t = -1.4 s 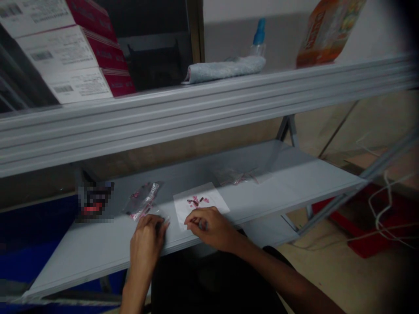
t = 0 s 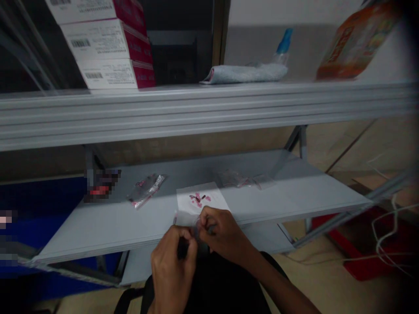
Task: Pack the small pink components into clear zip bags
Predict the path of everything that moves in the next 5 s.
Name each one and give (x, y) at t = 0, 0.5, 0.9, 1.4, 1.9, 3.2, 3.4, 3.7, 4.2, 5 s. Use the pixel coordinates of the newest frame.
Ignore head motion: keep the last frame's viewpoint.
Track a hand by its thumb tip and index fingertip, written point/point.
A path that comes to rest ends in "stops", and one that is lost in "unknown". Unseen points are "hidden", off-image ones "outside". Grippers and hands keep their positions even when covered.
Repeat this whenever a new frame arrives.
clear zip bag: (190, 228) (191, 215) (185, 208) (184, 197) (185, 196) (184, 196) (185, 196) (184, 195) (189, 188) (236, 176)
left hand: (190, 236)/(191, 242) (182, 216)/(177, 203) (182, 213)/(179, 209) (179, 198)/(177, 195) (181, 199)/(179, 194) (179, 189)/(178, 190) (178, 187)/(178, 192) (178, 186)/(177, 187) (167, 190)/(166, 187) (156, 202)/(157, 197)
right hand: (202, 229)/(206, 230) (203, 211)/(204, 209) (197, 222)/(190, 198) (195, 206)/(192, 194) (195, 206)/(191, 196) (195, 207)/(190, 191) (195, 206)/(191, 189) (195, 207)/(191, 188) (196, 203)/(194, 183) (234, 180)/(239, 166)

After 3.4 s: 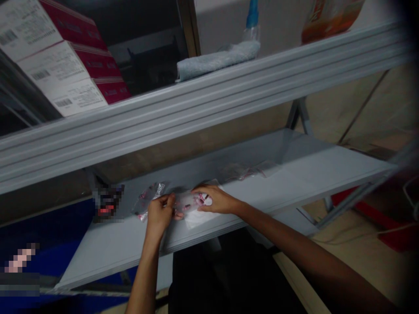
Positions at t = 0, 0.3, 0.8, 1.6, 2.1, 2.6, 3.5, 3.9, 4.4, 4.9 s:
clear zip bag: (186, 203) (185, 202) (188, 194) (233, 172) hidden hidden hidden hidden hidden hidden
clear zip bag: hidden hidden hidden (149, 207) (142, 222) (192, 244) (197, 216) (191, 216) (185, 206) (189, 203)
left hand: (177, 195)/(179, 200) (176, 195)/(178, 195) (166, 200)/(166, 197) (159, 214)/(160, 208) (133, 218)/(125, 211) (195, 242)/(185, 216) (182, 219)/(181, 205) (185, 221)/(188, 214) (182, 207)/(180, 204) (180, 196)/(182, 196)
right hand: (199, 211)/(192, 194) (199, 211)/(192, 193) (198, 208)/(193, 188) (233, 177)/(235, 161) (193, 230)/(193, 232) (198, 243)/(201, 247) (205, 217)/(206, 217) (200, 216)/(203, 222) (197, 214)/(189, 199) (198, 211)/(193, 198)

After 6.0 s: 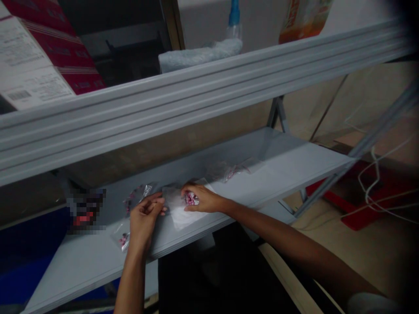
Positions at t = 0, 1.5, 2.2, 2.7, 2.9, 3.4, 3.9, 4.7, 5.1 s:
clear zip bag: (175, 197) (214, 174) hidden hidden hidden hidden hidden hidden hidden
clear zip bag: (122, 235) (115, 220) (184, 230) (181, 235) (182, 236) (175, 225) (172, 211) (173, 203) (176, 194)
left hand: (166, 199)/(163, 193) (113, 233)/(108, 227) (186, 248)/(190, 237) (174, 248)/(178, 253) (177, 245)/(180, 250) (168, 225)/(171, 225) (164, 205)/(164, 209) (158, 195)/(166, 202) (154, 199)/(158, 193)
right hand: (186, 211)/(182, 196) (219, 174)/(217, 175) (180, 235)/(189, 245) (192, 241)/(199, 248) (196, 230)/(195, 231) (185, 218)/(185, 223) (186, 217)/(174, 197) (186, 211)/(176, 192) (185, 209)/(177, 186)

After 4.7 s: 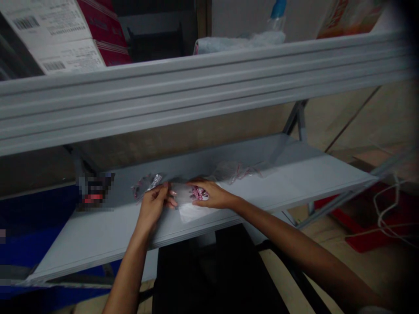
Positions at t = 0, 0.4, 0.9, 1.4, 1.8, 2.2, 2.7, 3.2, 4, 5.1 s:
clear zip bag: (184, 194) (187, 186) (210, 164) (235, 169) hidden hidden hidden hidden hidden hidden
clear zip bag: hidden hidden (152, 191) (148, 197) (127, 206) (138, 203) (190, 237) (196, 238) (198, 237) (190, 226)
left hand: (171, 183)/(176, 192) (166, 187)/(169, 183) (150, 204)/(151, 195) (151, 206)/(153, 202) (124, 205)/(121, 201) (125, 204)/(117, 201) (189, 228)/(190, 230) (196, 232)/(200, 242) (198, 232)/(200, 245) (186, 225)/(177, 211)
right hand: (194, 205)/(186, 185) (194, 202)/(188, 178) (211, 177)/(212, 160) (233, 178)/(235, 168) (296, 149)/(285, 149) (207, 194)/(205, 204) (192, 236)/(190, 240) (193, 228)/(198, 241) (200, 228)/(203, 236) (202, 232)/(196, 247)

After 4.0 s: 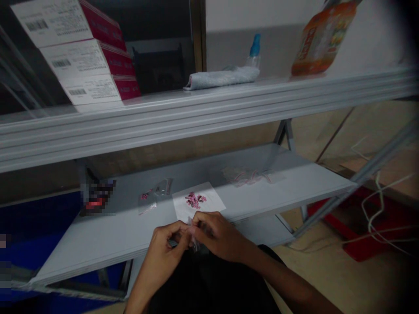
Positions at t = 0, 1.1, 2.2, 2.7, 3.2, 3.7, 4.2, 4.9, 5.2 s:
clear zip bag: (192, 235) (186, 226) (174, 204) (174, 203) (175, 201) (177, 198) (221, 169) hidden hidden
clear zip bag: (147, 201) (147, 201) (147, 201) (147, 201) (147, 201) (147, 201) (147, 201) (140, 204) (142, 209)
left hand: (192, 230)/(194, 243) (182, 225)/(175, 212) (163, 203)/(162, 199) (164, 206)/(158, 197) (167, 209)/(159, 195) (165, 209)/(162, 196) (166, 210)/(167, 202) (136, 222)/(136, 217) (142, 222)/(140, 222)
right hand: (194, 227)/(197, 235) (196, 232)/(191, 246) (186, 212)/(181, 200) (188, 213)/(184, 195) (188, 214)/(183, 196) (189, 207)/(185, 191) (227, 177)/(229, 168) (204, 199)/(199, 199) (204, 210)/(199, 210)

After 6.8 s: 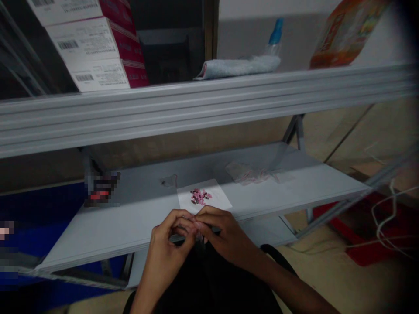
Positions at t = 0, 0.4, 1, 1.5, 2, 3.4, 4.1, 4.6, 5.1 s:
clear zip bag: (196, 229) (193, 233) (193, 219) (195, 218) (187, 215) (177, 197) (181, 194) (184, 193) (220, 165)
left hand: (196, 229)/(196, 221) (196, 232)/(198, 232) (186, 225)/(187, 226) (191, 220)/(193, 206) (184, 217)/(181, 203) (166, 196)/(163, 185) (180, 205)/(178, 197) (181, 206)/(181, 197) (171, 204)/(174, 192)
right hand: (197, 225)/(193, 235) (201, 230)/(202, 242) (202, 214)/(201, 222) (204, 215)/(204, 211) (204, 210)/(203, 216) (190, 208)/(184, 191) (189, 206)/(186, 189) (189, 206)/(186, 186) (216, 175)/(221, 161)

